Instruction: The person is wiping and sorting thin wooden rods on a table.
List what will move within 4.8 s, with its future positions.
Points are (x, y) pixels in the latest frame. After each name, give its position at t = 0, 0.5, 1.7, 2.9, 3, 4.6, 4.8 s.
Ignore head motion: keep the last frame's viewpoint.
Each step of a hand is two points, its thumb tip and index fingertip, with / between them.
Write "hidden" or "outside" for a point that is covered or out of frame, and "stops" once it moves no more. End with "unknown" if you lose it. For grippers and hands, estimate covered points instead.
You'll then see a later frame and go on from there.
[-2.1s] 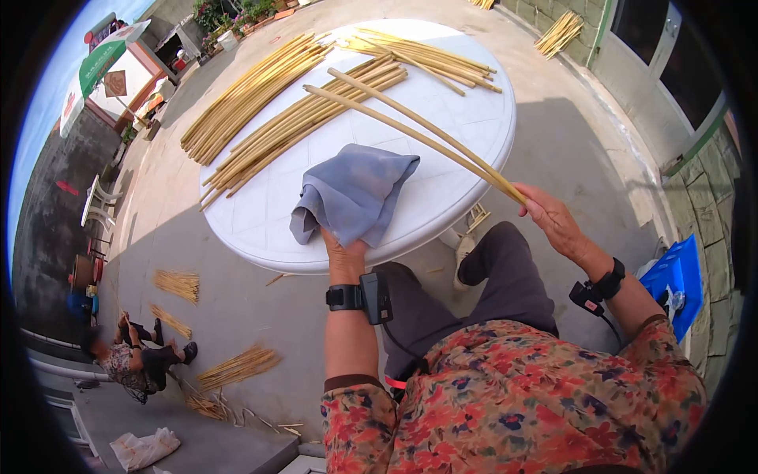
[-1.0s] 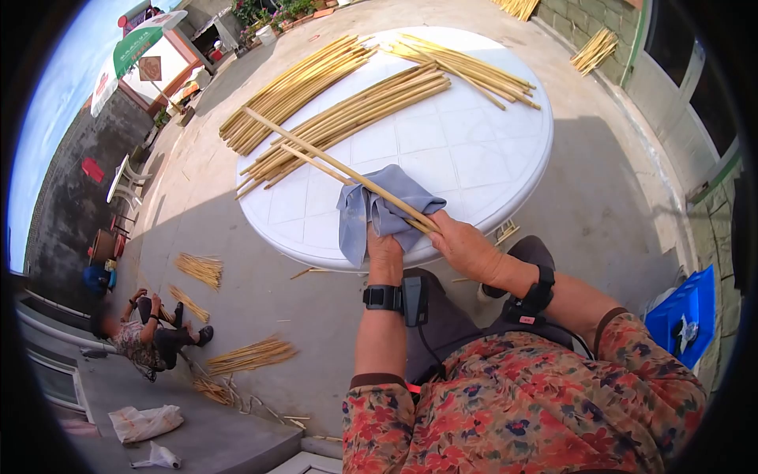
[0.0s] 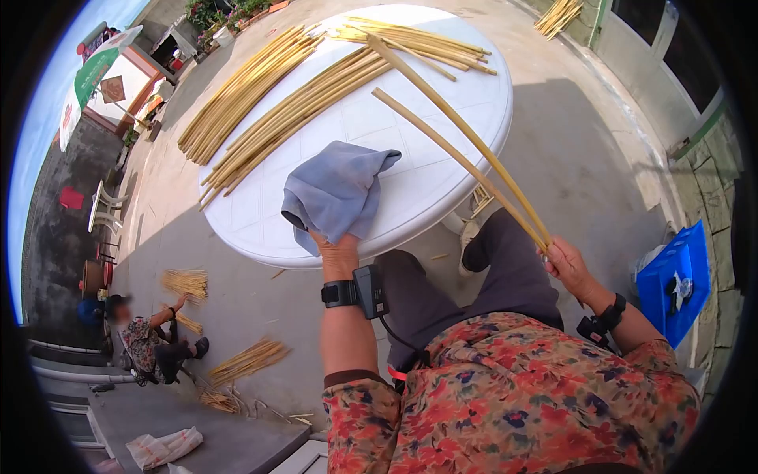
blue-grey cloth: (338, 192) (337, 192) (324, 204) (339, 202) (335, 203) (301, 249) (301, 247)
pair of thin wooden rods: (469, 149) (318, 172) (438, 224) (340, 201) (355, 209) (418, 29) (416, 27)
left hand: (313, 189)/(326, 169) (319, 192)/(338, 178) (308, 199)/(320, 184) (313, 197)/(332, 182) (307, 201)/(328, 181) (302, 241)/(292, 235) (301, 240)/(291, 234)
right hand: (550, 242)/(541, 253) (379, 202)/(382, 206) (545, 268)/(543, 266) (435, 247)/(434, 230) (458, 255)/(455, 239) (427, 42)/(426, 35) (424, 53)/(429, 35)

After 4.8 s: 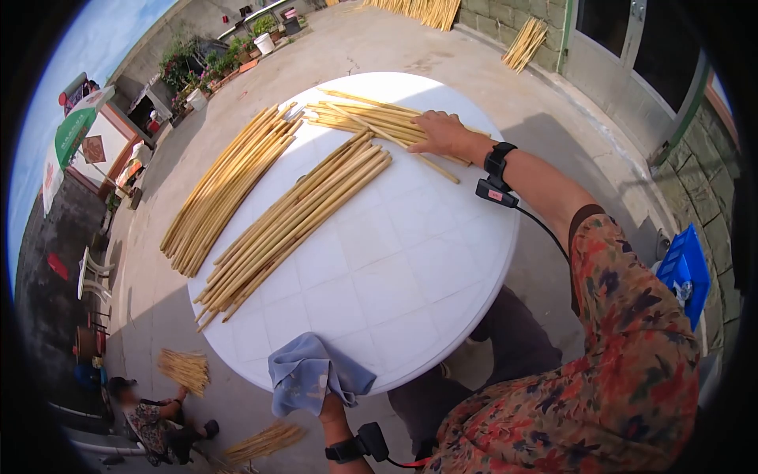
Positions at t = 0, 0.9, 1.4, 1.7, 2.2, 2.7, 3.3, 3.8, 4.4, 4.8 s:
blue-grey cloth: (315, 373) hidden hidden hidden (310, 370) (315, 348) (353, 342) (316, 344) (323, 341) (327, 351)
pair of thin wooden rods: hidden hidden (296, 228) (291, 245) (296, 258) (288, 318) (312, 339) (398, 364) (469, 314) (494, 264)
right hand: (414, 146)/(417, 120) (426, 145)/(421, 113) (385, 158)/(373, 148) (356, 189)/(348, 187) (365, 219)/(360, 214) (388, 333)/(388, 332) (399, 372)/(406, 368) (512, 372)/(514, 366) (561, 351)/(560, 348) (573, 319)/(570, 318)

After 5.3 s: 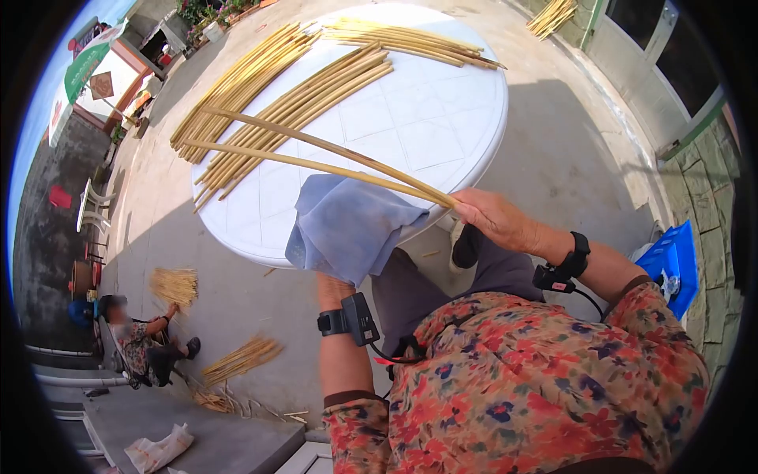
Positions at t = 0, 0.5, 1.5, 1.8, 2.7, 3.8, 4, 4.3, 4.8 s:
blue-grey cloth: (348, 225) (351, 189) (360, 193) (334, 195) (330, 191) (339, 200) (346, 203) stops
pair of thin wooden rods: (334, 160) (309, 169) (335, 181) (373, 207) (437, 224) (398, 167) (367, 174) (355, 175) (353, 183)
left hand: (317, 220)/(332, 202) (321, 196)/(331, 179) (333, 176)/(349, 167) (307, 180)/(322, 166) (303, 173)/(317, 160) (308, 214)/(316, 204) (321, 216)/(327, 207) (327, 216)/(331, 206) (333, 211)/(335, 200)
right hand: (475, 200)/(463, 200) (408, 204)/(399, 180) (424, 224)/(425, 220) (481, 245)/(476, 237) (533, 259)/(526, 251) (507, 224)/(500, 216) (475, 216)/(467, 211) (455, 218)/(448, 214) (451, 226)/(446, 212)

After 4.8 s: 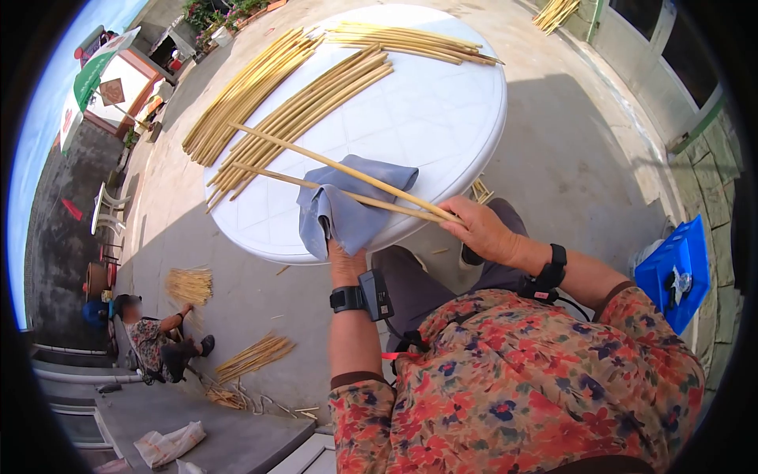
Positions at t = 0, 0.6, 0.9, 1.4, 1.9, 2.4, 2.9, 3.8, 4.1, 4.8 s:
blue-grey cloth: (351, 201) (341, 198) (338, 198) (337, 194) (330, 195) (327, 197) (349, 206) (352, 207) (344, 203) (362, 203)
pair of thin wooden rods: (351, 184) (354, 194) (399, 206) (439, 213) (457, 216) (476, 180) (425, 167) (362, 190) (372, 196) (370, 186)
left hand: (335, 210)/(338, 200) (325, 186)/(332, 179) (319, 188)/(329, 179) (318, 186)/(327, 178) (309, 193)/(319, 181) (308, 199)/(309, 194) (333, 207)/(331, 201) (331, 206)/(340, 193) (326, 198)/(333, 188) (344, 203)/(350, 192)
right hand: (446, 222)/(441, 209) (462, 232)/(457, 216) (518, 252)/(513, 238) (539, 262)/(535, 248) (552, 264)/(548, 255) (570, 250)/(568, 242) (524, 232)/(521, 220) (475, 238)/(469, 224) (485, 246)/(482, 232) (472, 239)/(470, 239)

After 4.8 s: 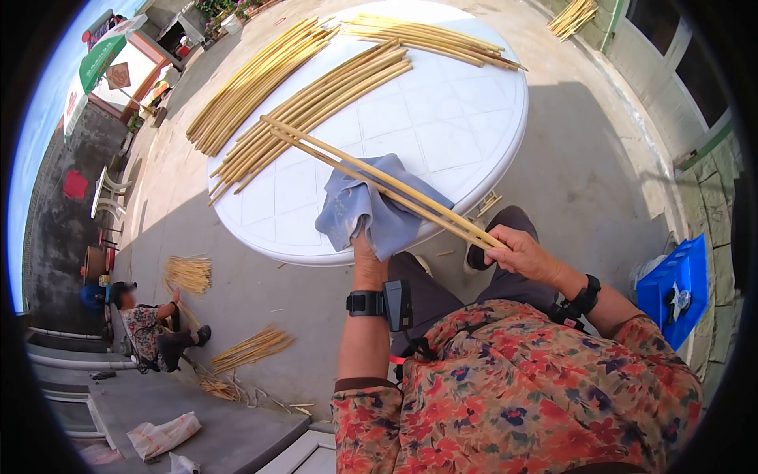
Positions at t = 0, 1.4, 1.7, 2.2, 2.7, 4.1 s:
blue-grey cloth: (377, 204) (382, 205) (382, 204) (377, 201) (363, 197) (358, 198)
pair of thin wooden rods: (387, 186) (391, 181) (391, 179) (390, 190) (420, 210) (432, 208)
left hand: (359, 203)/(364, 191) (366, 202)/(371, 190) (367, 202)/(376, 192) (364, 194)/(369, 189) (344, 188)/(356, 177) (333, 206)/(343, 196)
right hand: (490, 248)/(488, 248) (497, 251)/(493, 253) (495, 249)/(491, 250) (497, 252)/(494, 241) (532, 275)/(527, 265) (537, 271)/(533, 259)

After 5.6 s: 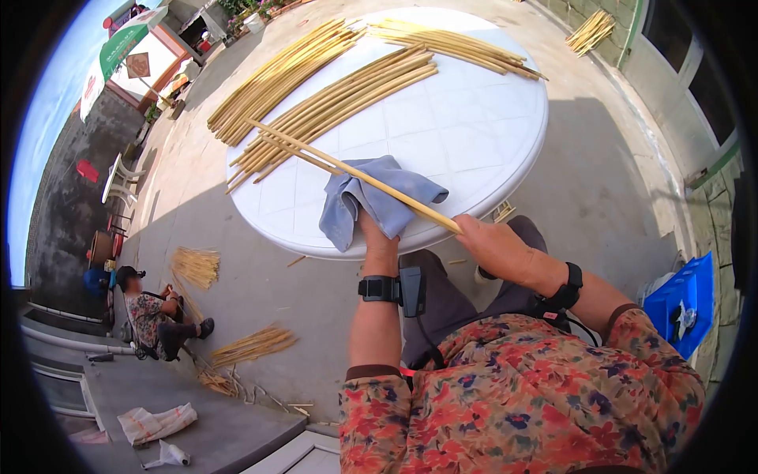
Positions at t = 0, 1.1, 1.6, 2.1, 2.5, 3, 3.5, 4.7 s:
blue-grey cloth: (377, 199) (368, 196) (369, 198) (368, 199) (362, 196) (373, 190) (393, 190) (371, 199)
pair of thin wooden rods: (358, 175) (417, 214) (371, 191) (448, 232) (488, 245) (448, 167) (365, 163) (410, 211)
left hand: (370, 182)/(377, 169) (353, 185)/(362, 174) (356, 184)/(365, 173) (351, 196)/(361, 186) (338, 198)/(350, 185) (348, 196)/(357, 183) (368, 202)/(375, 189) (364, 178)/(376, 170)
right hand: (461, 236)/(464, 225) (518, 276)/(518, 278) (468, 246)/(472, 234) (557, 292)/(554, 279) (591, 305)/(589, 297) (546, 258)/(540, 252) (442, 226)/(444, 229) (522, 271)/(517, 254)

